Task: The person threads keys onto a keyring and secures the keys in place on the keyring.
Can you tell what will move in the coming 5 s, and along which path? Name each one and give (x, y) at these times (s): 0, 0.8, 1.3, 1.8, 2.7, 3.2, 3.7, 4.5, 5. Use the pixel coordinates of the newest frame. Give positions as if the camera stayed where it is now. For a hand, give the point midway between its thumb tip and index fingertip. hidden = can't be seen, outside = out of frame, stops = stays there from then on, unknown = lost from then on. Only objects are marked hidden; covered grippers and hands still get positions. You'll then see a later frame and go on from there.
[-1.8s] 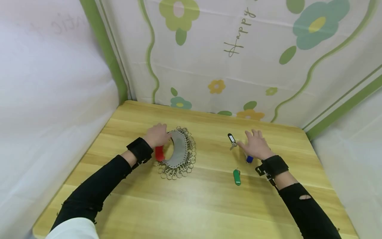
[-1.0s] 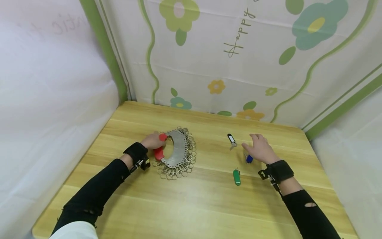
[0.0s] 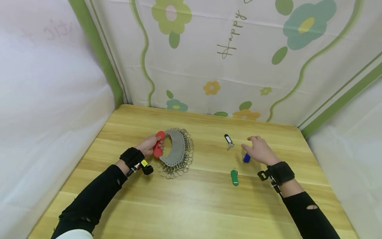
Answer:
metal key organizer ring with red handle: (172, 148) (174, 138) (175, 135) (175, 139) (174, 141) (174, 142) (179, 145) (168, 147) (163, 147)
left hand: (162, 136) (163, 126) (163, 123) (165, 126) (163, 130) (162, 130) (170, 131) (157, 138) (151, 140)

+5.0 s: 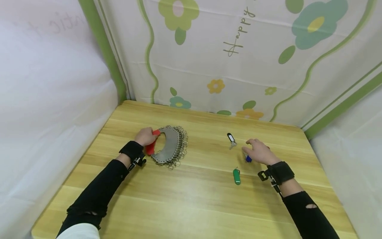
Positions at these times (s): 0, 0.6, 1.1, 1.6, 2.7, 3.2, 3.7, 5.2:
key with black tag: (232, 139) (232, 139) (232, 139) (232, 139) (230, 139) (231, 140) (219, 137) (200, 136)
left hand: (154, 137) (172, 132) (186, 138) (185, 139) (187, 137) (187, 139) (187, 140) (195, 138)
right hand: (245, 146) (241, 144) (236, 143) (238, 147) (231, 144) (230, 144) (223, 132) (197, 135)

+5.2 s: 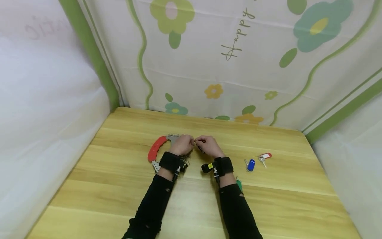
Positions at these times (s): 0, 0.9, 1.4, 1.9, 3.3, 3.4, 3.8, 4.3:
key with black tag: (199, 144) (198, 148) (199, 149) (197, 150) stops

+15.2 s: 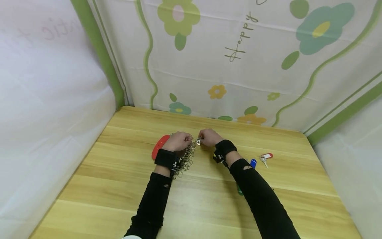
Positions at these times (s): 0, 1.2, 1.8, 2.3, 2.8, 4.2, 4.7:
key with blue tag: (253, 163) (251, 166) (253, 167) (253, 165) (252, 161) (219, 150) (210, 147)
left hand: (188, 143) (180, 151) (191, 150) (193, 150) stops
right hand: (199, 140) (251, 163) (251, 171) (251, 170) (247, 163) (217, 145) (205, 141)

